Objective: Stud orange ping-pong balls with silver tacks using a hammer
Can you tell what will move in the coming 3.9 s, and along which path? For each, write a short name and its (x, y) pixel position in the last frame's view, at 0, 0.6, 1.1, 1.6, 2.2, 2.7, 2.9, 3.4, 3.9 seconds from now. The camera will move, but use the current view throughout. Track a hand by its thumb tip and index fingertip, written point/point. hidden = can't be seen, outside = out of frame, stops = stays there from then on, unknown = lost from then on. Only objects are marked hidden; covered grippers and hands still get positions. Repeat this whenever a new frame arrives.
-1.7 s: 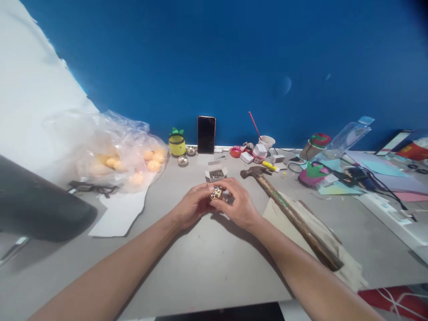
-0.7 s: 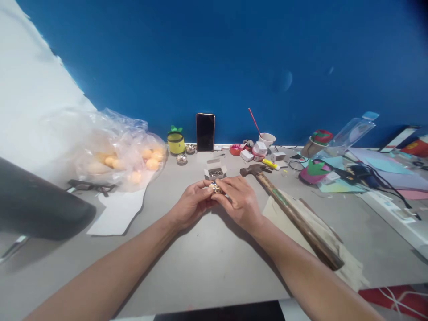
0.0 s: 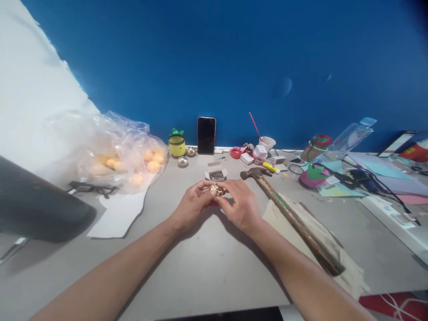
left hand: (221, 189)/(220, 186) (219, 197)/(217, 181) (217, 192)/(217, 183) (218, 193)/(218, 187) (219, 194)/(218, 186) (219, 193)/(217, 184) (220, 193)/(218, 186) (219, 196)/(217, 186) (216, 197)/(216, 186)
right hand: (217, 194)/(214, 185) (217, 195)/(215, 184) (219, 195)/(214, 183) (217, 197)/(212, 186) (217, 197)/(214, 187) (219, 196)/(216, 185) (218, 194)/(218, 187) (218, 194)/(216, 187) (226, 192)/(222, 191)

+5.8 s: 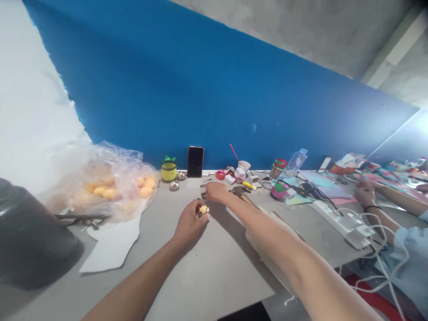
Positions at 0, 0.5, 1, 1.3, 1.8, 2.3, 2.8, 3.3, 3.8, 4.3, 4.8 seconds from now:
orange ping-pong ball studded with silver tacks: (203, 210) (196, 204) (199, 212) (196, 211) (200, 209) (204, 206) (203, 208) (204, 210) stops
small silver tack: hidden (214, 195) (209, 207) (208, 208) (206, 208) (214, 203) (214, 204) (214, 206) (211, 209) (212, 209) (215, 203)
left hand: (205, 215)/(205, 209) (204, 208)/(202, 202) (211, 208)/(207, 216) (209, 206)/(206, 215) (208, 205)/(207, 213) (211, 209)/(208, 203) (209, 211)/(207, 202) (210, 213)/(207, 205) (210, 216)/(208, 207) stops
right hand: (208, 196)/(207, 193) (212, 197)/(216, 202) (210, 206)/(212, 210) (209, 208)/(210, 211) (208, 209)/(207, 210) (214, 201)/(216, 203) (215, 200)/(216, 205) (214, 203)/(214, 206) (212, 210)/(212, 210) (212, 209)/(213, 211) (217, 201)/(219, 204)

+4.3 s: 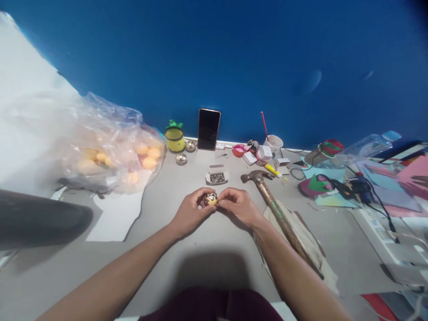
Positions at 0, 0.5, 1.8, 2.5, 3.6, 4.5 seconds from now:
right hand: (217, 202)/(218, 202) (224, 197)/(227, 197) (216, 203)/(215, 204) stops

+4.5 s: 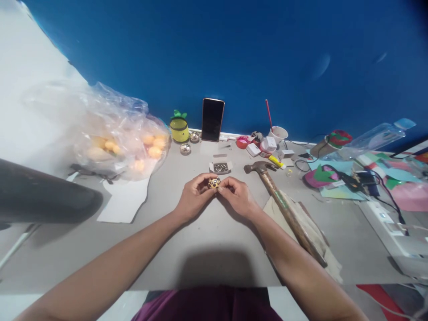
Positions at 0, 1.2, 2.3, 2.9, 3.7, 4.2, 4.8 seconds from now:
left hand: (220, 188)/(217, 178) (218, 190)/(218, 178) (217, 194)/(222, 182) (218, 194)/(223, 176) (218, 193)/(220, 181) (216, 192)/(218, 183) (218, 193)/(218, 187)

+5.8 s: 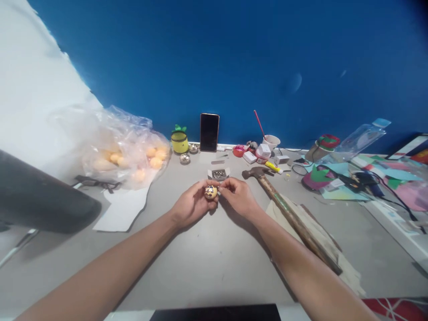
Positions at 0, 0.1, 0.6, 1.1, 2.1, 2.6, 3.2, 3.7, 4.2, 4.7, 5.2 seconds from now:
orange ping-pong ball studded with silver tacks: (211, 193) (211, 191) (206, 187) (204, 186) (202, 188) (205, 185) (201, 187) (204, 188) (206, 187) (208, 190) (208, 186)
claw hammer with wooden handle: (288, 211) (288, 211) (286, 197) (282, 184) (264, 192) (266, 187) (262, 192) (267, 187) (268, 188) (266, 194) (269, 190)
left hand: (209, 182)/(217, 184) (211, 183)/(218, 183) (215, 193)/(215, 180) (213, 193)/(212, 178) (214, 192)/(212, 184) (214, 191)/(210, 183) (210, 193)/(208, 186) (208, 194)/(210, 184) (215, 193)/(213, 181) stops
right hand: (221, 189)/(221, 192) (223, 188)/(222, 190) (261, 181)/(269, 181) (256, 172)/(257, 165) (232, 179)/(233, 176) (234, 178)/(234, 173) (230, 181)/(227, 178) (236, 176)/(238, 175) (236, 176)/(238, 174) (233, 179)/(232, 176) (235, 178)/(235, 168)

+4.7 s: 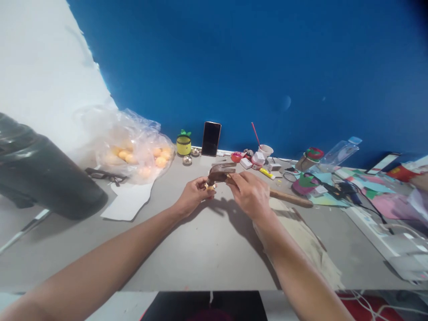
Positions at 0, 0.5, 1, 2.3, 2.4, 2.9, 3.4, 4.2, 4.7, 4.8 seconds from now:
orange ping-pong ball studded with silver tacks: (209, 187) (209, 184) (206, 184) (218, 184) (218, 186) (218, 187) (216, 186) (209, 181) stops
claw hammer with wooden handle: (259, 190) (262, 187) (290, 202) (283, 210) stops
left hand: (218, 190)/(215, 184) (217, 189)/(215, 181) (207, 178)/(213, 178) (216, 184)/(220, 184) (217, 184)/(220, 186) (218, 190)/(217, 183) (219, 191)/(217, 180) (214, 181)/(211, 176) (207, 175)/(208, 180) (207, 175)/(209, 180)
right hand: (232, 178)/(231, 176) (234, 177)/(234, 169) (257, 178)/(259, 167) (213, 192)/(213, 177) (214, 191)/(214, 175) (216, 192)/(213, 180) (214, 193)/(214, 176) (224, 185)/(221, 180) (227, 177)/(227, 183) (223, 175)/(224, 179)

